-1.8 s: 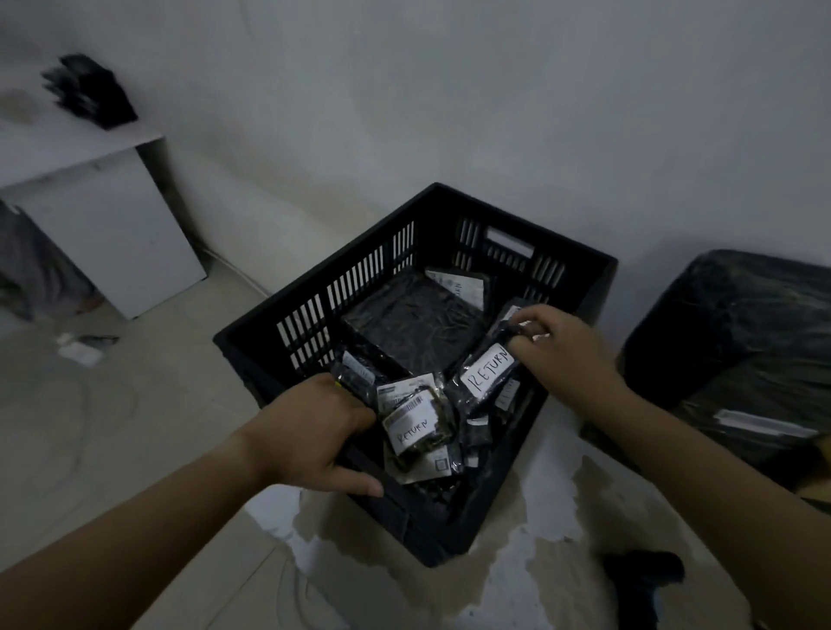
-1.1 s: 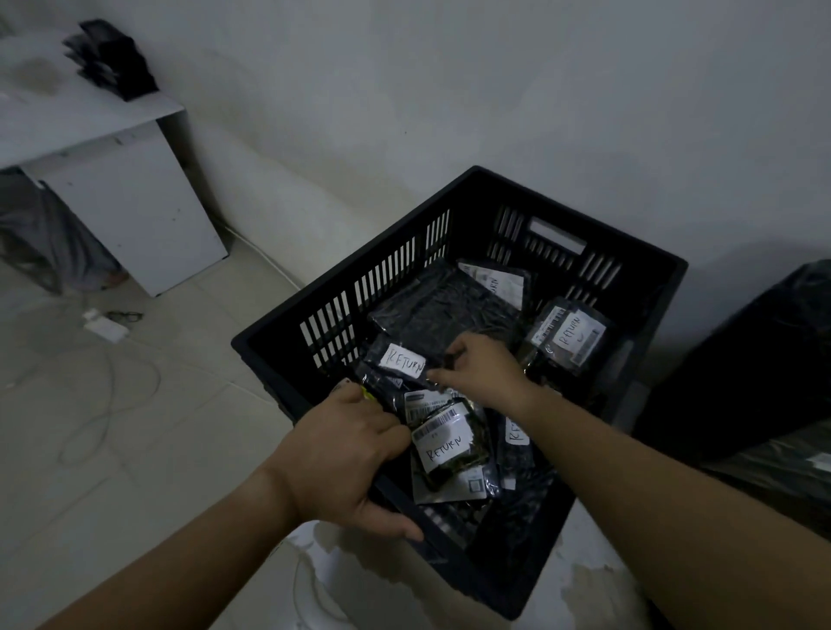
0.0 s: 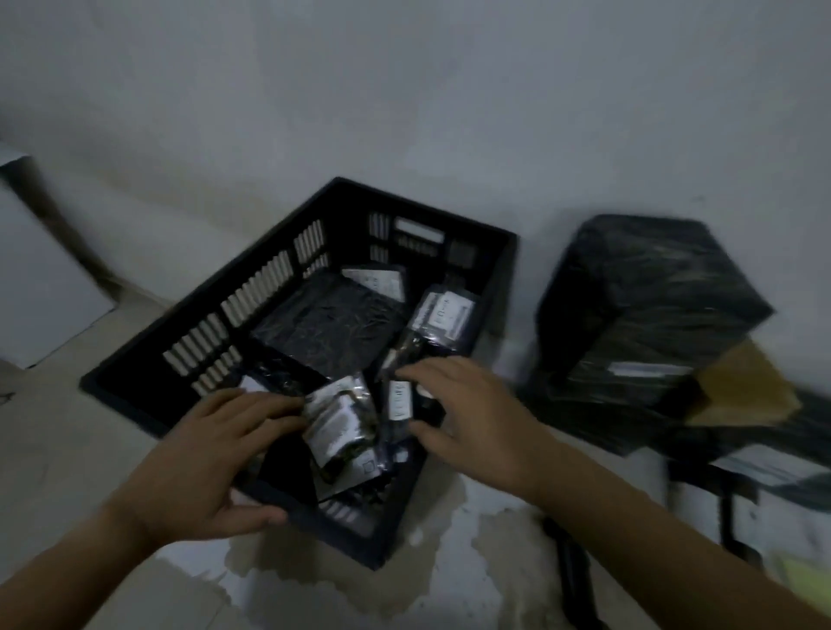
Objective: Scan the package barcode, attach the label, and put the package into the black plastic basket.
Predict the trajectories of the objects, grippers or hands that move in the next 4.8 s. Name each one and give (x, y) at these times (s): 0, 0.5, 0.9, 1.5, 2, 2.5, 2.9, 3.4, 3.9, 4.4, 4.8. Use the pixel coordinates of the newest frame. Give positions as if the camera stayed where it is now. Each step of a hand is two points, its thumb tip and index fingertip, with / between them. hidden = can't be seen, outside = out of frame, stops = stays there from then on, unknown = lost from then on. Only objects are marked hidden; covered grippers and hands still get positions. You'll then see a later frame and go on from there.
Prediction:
long narrow black package: hidden (758, 537) (758, 537) (767, 544) outside outside (585, 546) (536, 499) (590, 505) (614, 524) (612, 522)
black barcode scanner: (571, 559) (571, 559) (571, 559) (571, 559) (571, 559) (571, 559) (571, 559) (593, 554) outside outside outside
left hand: (294, 504)/(306, 418) outside/(714, 557) outside/(728, 587) outside/(690, 589) (812, 587)/(793, 573) outside/(745, 594) (565, 571)/(562, 547) (499, 515)/(502, 487) (544, 505)/(553, 492) (559, 520)/(575, 507) (560, 518)/(576, 504)
right hand: (409, 422)/(397, 367) outside/(725, 579) (823, 629)/(813, 586) (761, 587)/(794, 560) outside outside outside/(692, 618) (575, 610)/(596, 553) outside outside outside

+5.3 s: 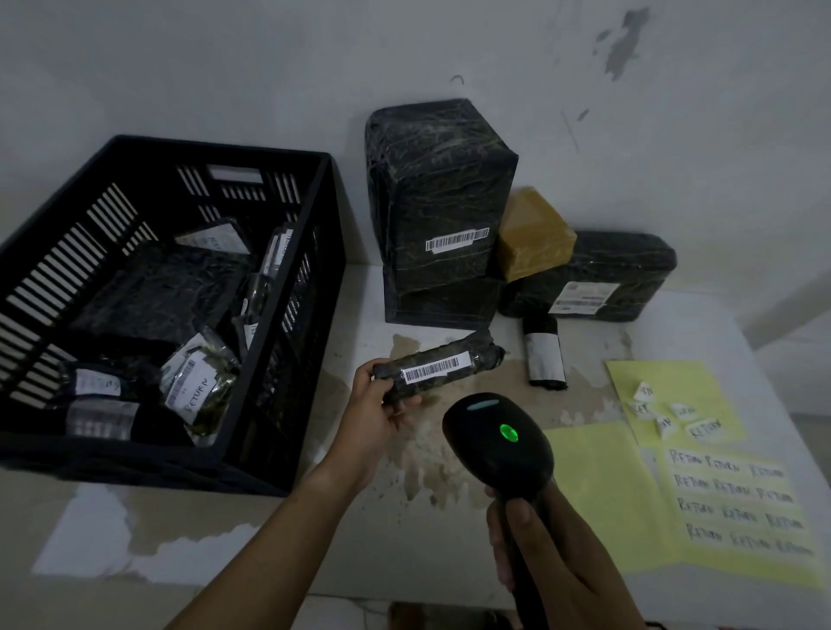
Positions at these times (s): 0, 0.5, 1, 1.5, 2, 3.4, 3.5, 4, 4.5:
long narrow black package: (438, 368) (430, 369) (444, 367) (490, 386) (587, 411) (624, 353) (638, 345) (682, 348) (651, 357)
black barcode scanner: (505, 468) (498, 398) (467, 411) (478, 425) stops
white RETURN label: (644, 391) (644, 391) (644, 391) (644, 391) (644, 391) (743, 344) (742, 348) (760, 353) (767, 340)
left hand: (390, 380)/(398, 364) (387, 377)/(393, 365) (400, 377)/(406, 361) (451, 392)/(458, 378) (550, 422)/(554, 407) (578, 367)/(585, 342) (588, 361)/(607, 340) (650, 336)/(623, 348) (612, 352)/(616, 342)
right hand: (519, 514)/(478, 490) (484, 429)/(499, 400) (460, 444)/(478, 413) (527, 481)/(539, 429) (711, 489)/(710, 448) (745, 350)/(741, 351) (750, 350)/(744, 353) (775, 350)/(766, 361) (781, 335)/(785, 348)

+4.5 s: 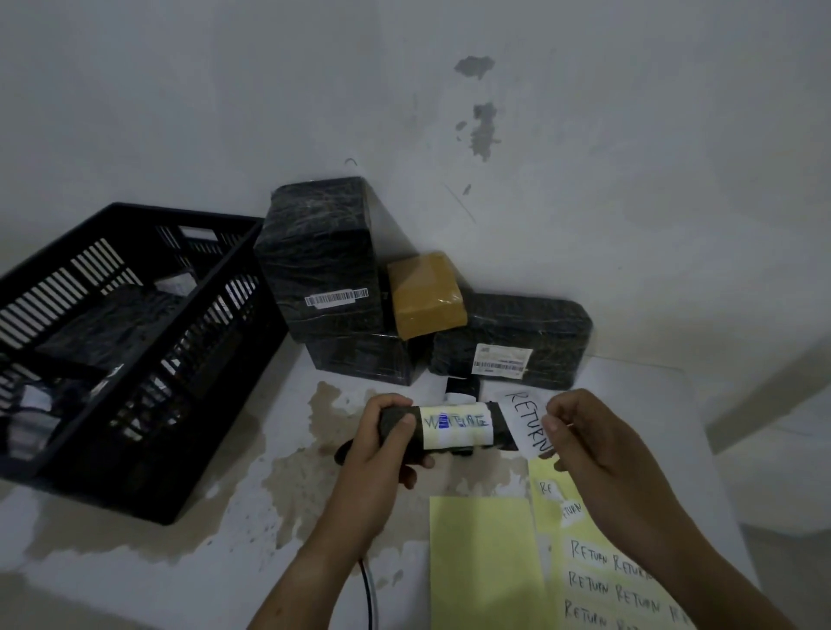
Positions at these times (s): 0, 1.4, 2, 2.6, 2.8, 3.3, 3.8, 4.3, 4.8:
long narrow black package: (449, 427) (484, 431) (482, 435) (420, 429) (343, 409) (132, 340) (95, 322) (139, 338) (137, 336)
white RETURN label: (530, 421) (485, 431) (478, 431) (415, 426) (343, 407) (137, 338) (94, 324) (143, 333) (136, 333)
left hand: (407, 418)/(415, 408) (458, 421)/(442, 410) (457, 427)/(454, 410) (380, 431)/(393, 390) (290, 419)/(294, 359) outside outside outside/(21, 423) outside/(12, 422)
right hand: (547, 417)/(547, 431) (499, 431)/(525, 390) (509, 425)/(499, 410) (456, 433)/(458, 395) (389, 421)/(385, 393) (172, 348)/(158, 323) (112, 314)/(112, 300) (157, 329)/(164, 319) (107, 368)/(109, 339)

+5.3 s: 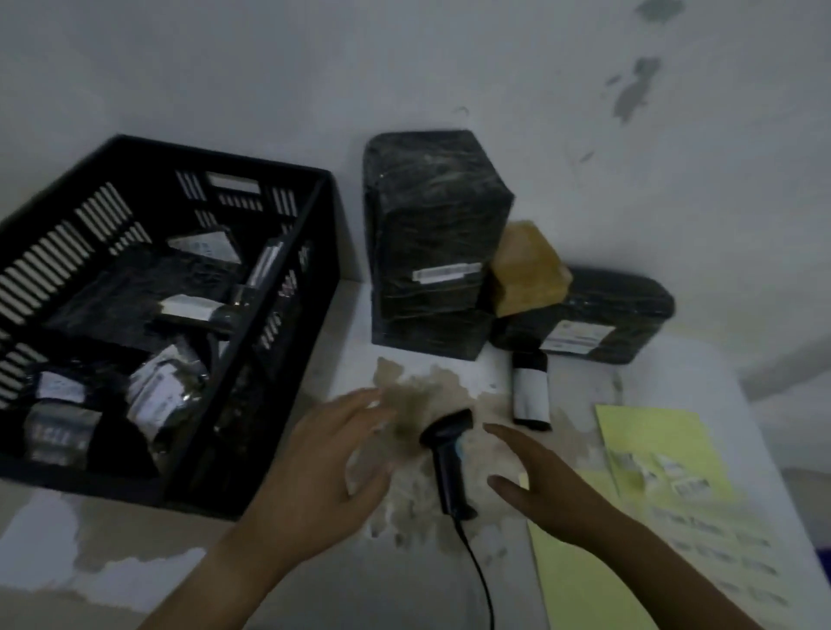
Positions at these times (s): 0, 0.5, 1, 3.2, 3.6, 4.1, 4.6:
flat black package with wide white label: (530, 391) (539, 390) (527, 403) (396, 414) (396, 415) (389, 416) (401, 432)
black barcode scanner: (448, 457) (448, 457) (448, 457) (466, 529) (469, 549) (479, 466) (456, 451)
left hand: (392, 463)/(400, 411) (431, 509)/(426, 452) (431, 523)/(424, 459) (353, 435)/(359, 412) (355, 435)/(360, 413) (348, 437)/(355, 414) (361, 449)/(369, 429)
right hand: (486, 475)/(484, 421) (552, 423)/(558, 407) (549, 423)/(554, 419) (352, 506)/(349, 502) outside/(439, 584) (464, 501)/(467, 469) (443, 490)/(462, 456)

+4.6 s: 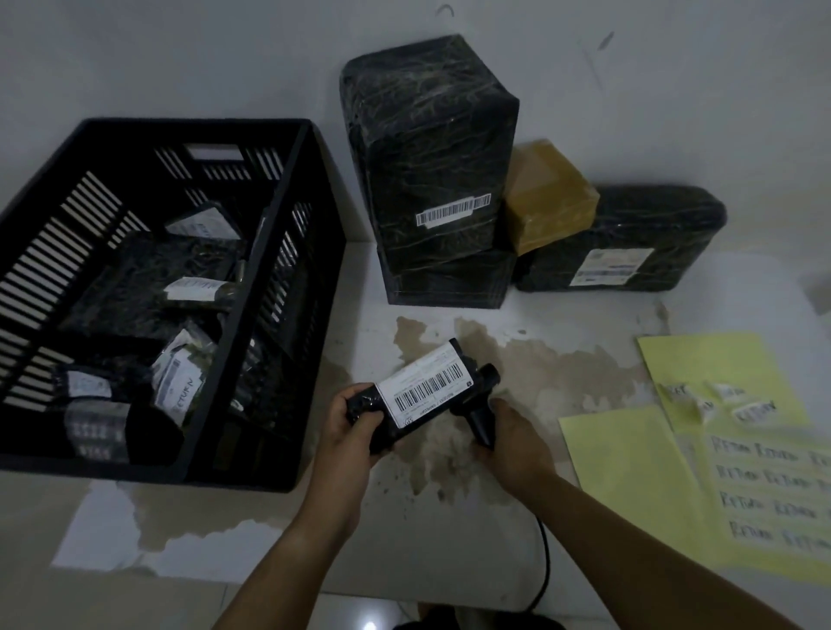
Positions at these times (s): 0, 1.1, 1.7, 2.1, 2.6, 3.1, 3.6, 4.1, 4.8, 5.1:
flat black package with wide white label: (418, 391) (617, 423) (611, 411) (615, 403) (621, 384) (556, 388) (500, 398) (495, 375) (474, 355) (485, 377)
black barcode scanner: (479, 403) (487, 443) stops
white RETURN label: hidden (693, 395) (680, 390) (716, 371) (730, 373) (610, 388) (521, 403) (505, 406) (525, 378) (506, 375)
left hand: (374, 413)/(380, 392) (581, 444)/(583, 424) (576, 436)/(583, 413) (581, 429)/(582, 403) (592, 412)/(582, 403) (561, 403)/(527, 378) (457, 421)/(439, 351) (483, 400)/(451, 342) (460, 362)/(464, 340) (447, 374)/(431, 330)
right hand: (471, 443)/(487, 407) (721, 399)/(719, 385) (689, 385)/(694, 389) (714, 368)/(720, 372) (722, 368)/(735, 372) (603, 381)/(616, 393) (526, 402)/(546, 401) (504, 411)/(514, 411) (532, 376)/(542, 378) (515, 372)/(531, 375)

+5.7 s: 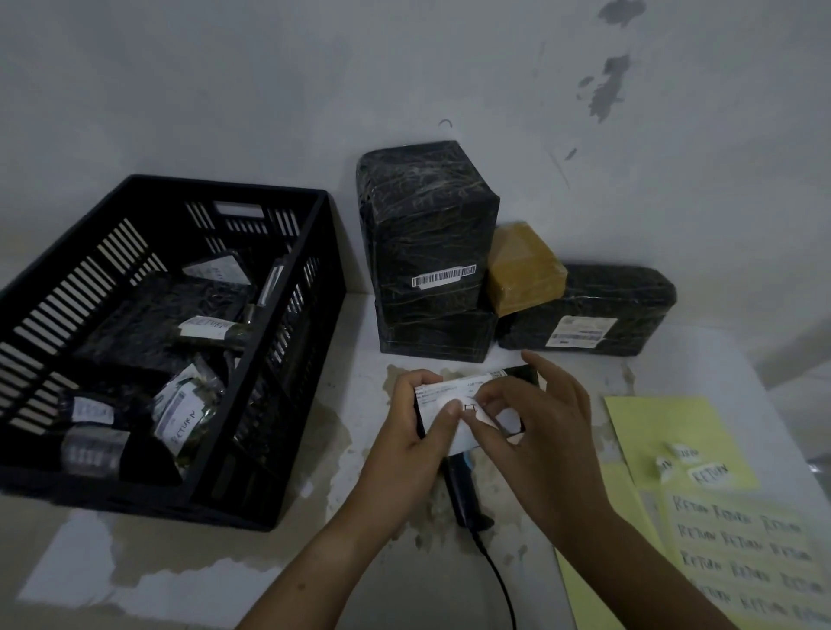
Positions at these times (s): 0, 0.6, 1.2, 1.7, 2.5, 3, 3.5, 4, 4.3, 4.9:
flat black package with wide white label: (473, 407) (473, 423) (471, 411) (408, 380) (205, 258) (236, 294) (229, 293) stops
white RETURN label: (473, 412) (464, 420) (452, 407) (405, 376) (200, 257) (234, 289) stops
left hand: (455, 401)/(451, 380) (440, 401)/(446, 384) (412, 374)/(427, 372) (294, 379)/(309, 373) (89, 397)/(104, 398) (100, 405)/(103, 357) (89, 409)/(98, 360) (255, 389)/(256, 337) (463, 415)/(469, 370) (467, 316)/(461, 275)
right hand: (471, 414)/(483, 405) (478, 409)/(501, 402) (475, 409)/(499, 376) (456, 372)/(461, 347) (238, 261)/(226, 243) (260, 291)/(252, 292) (225, 320)/(220, 312) (407, 437)/(386, 396) (539, 401)/(533, 366) (542, 261)/(545, 275)

